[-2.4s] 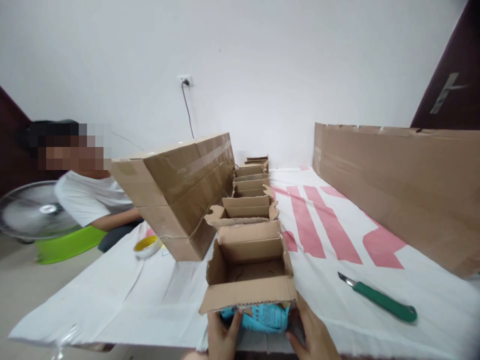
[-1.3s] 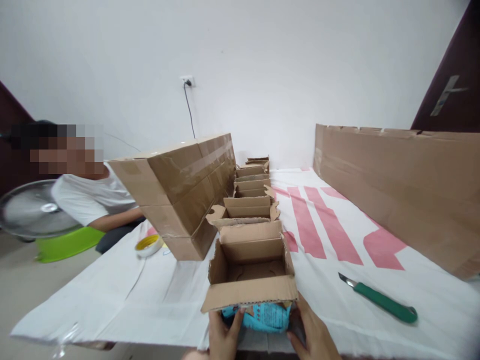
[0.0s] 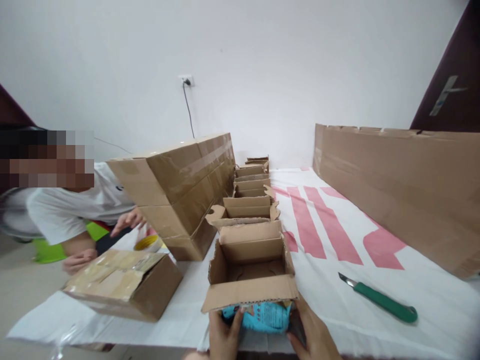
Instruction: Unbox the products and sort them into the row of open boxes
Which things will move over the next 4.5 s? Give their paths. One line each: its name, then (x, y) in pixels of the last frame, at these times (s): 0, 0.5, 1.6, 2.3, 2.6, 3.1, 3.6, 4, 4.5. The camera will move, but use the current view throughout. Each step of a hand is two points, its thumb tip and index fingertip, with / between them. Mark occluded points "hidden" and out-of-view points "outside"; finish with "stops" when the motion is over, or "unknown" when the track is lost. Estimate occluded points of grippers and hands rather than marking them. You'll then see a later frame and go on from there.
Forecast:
open empty cardboard box: (251, 269) (250, 269) (250, 268) (250, 258) (251, 252) (248, 241) (248, 240) (247, 242) (250, 238)
blue snack packet: (260, 316) (260, 316) (261, 314) (258, 302) (256, 296) (253, 279) (253, 280) (252, 281) (253, 277)
left hand: (239, 304)/(227, 301) (239, 304)/(228, 301) (240, 302)/(228, 297) (241, 290)/(225, 278) (241, 283)/(226, 271) (240, 268)/(226, 258) (239, 269)/(226, 259) (237, 269)/(227, 259) (237, 266)/(225, 256)
right hand: (294, 331)/(295, 294) (294, 330)/(295, 295) (294, 333)/(292, 293) (291, 326)/(289, 283) (288, 316)/(286, 276) (282, 300)/(280, 261) (286, 301)/(278, 281) (283, 300)/(277, 289) (276, 300)/(276, 266)

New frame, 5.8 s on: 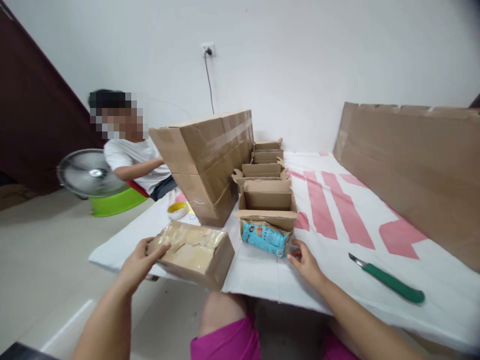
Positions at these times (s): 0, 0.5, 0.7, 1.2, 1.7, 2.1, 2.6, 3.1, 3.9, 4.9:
small taped cardboard parcel: (192, 255) (298, 273) (314, 273) (315, 272) (314, 272) (315, 274) (315, 274) (315, 275) (322, 285) (320, 291)
green utility knife: (388, 279) (388, 279) (388, 279) (383, 279) (378, 244) (319, 251) (300, 255) (300, 255) (313, 264) (360, 308)
left hand: (175, 243)/(161, 244) (263, 280)/(258, 250) (279, 274)/(275, 248) (276, 275)/(275, 256) (276, 278)/(268, 255) (275, 277)/(270, 258) (275, 279)/(271, 258) (276, 278)/(270, 258) (276, 282)/(273, 260) (280, 278)/(274, 256)
right hand: (289, 255)/(290, 243) (342, 307)/(340, 263) (375, 304)/(357, 267) (376, 277)/(371, 265) (381, 251)/(375, 235) (327, 253)/(311, 240) (307, 254)/(292, 246) (309, 255)/(294, 248) (325, 263)/(307, 256) (375, 304)/(346, 294)

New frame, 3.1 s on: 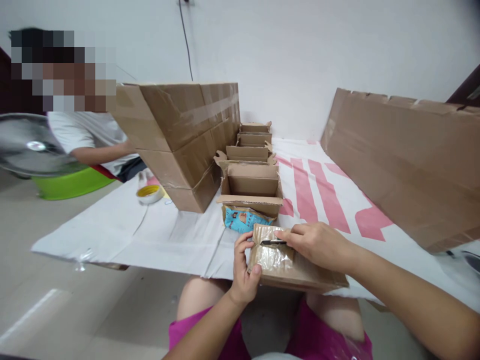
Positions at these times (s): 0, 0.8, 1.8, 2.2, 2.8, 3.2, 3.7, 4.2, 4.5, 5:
small taped cardboard parcel: (296, 260) (302, 269) (301, 274) (303, 263) stops
green utility knife: (283, 242) (296, 250) (339, 290) (341, 250) (340, 243) (342, 228) (346, 243) (352, 262) (352, 262) hidden
right hand: (292, 241)/(278, 235) (308, 249)/(291, 242) (352, 286)/(326, 278) (355, 255)/(333, 241) (355, 249)/(337, 237) (349, 232)/(341, 221) (342, 256)/(334, 247) (338, 263)/(330, 237) (334, 257)/(329, 238) (323, 247)/(311, 243)

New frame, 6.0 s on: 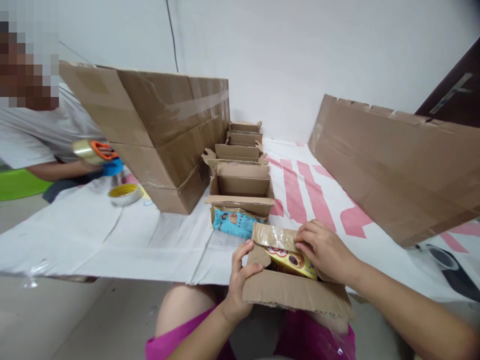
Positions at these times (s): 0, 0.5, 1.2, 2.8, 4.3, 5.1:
small taped cardboard parcel: (295, 271) (295, 271) (295, 272) (290, 261) (283, 254) (294, 260)
left hand: (261, 282)/(261, 270) (263, 286)/(260, 270) (263, 288)/(260, 270) (258, 255)/(255, 263) (265, 275)/(263, 268) (254, 276)/(254, 238)
right hand: (298, 240)/(296, 244) (299, 240)/(298, 246) (302, 241)/(300, 248) (312, 265)/(305, 264) (287, 264)/(293, 258) unknown

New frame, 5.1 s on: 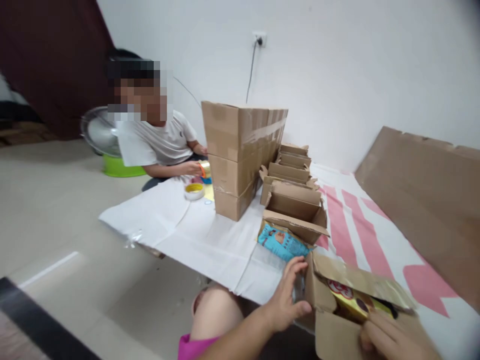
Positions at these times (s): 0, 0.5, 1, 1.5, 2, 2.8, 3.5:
small white paper slip: hidden (302, 283) (301, 283) (301, 281) (299, 275) (326, 317) (288, 275)
left hand: (310, 310)/(306, 265) (305, 287)/(299, 274) (308, 285)/(299, 278) (307, 282)/(296, 279) (299, 275)/(289, 274) (332, 318)/(329, 309) (297, 273)/(291, 268)

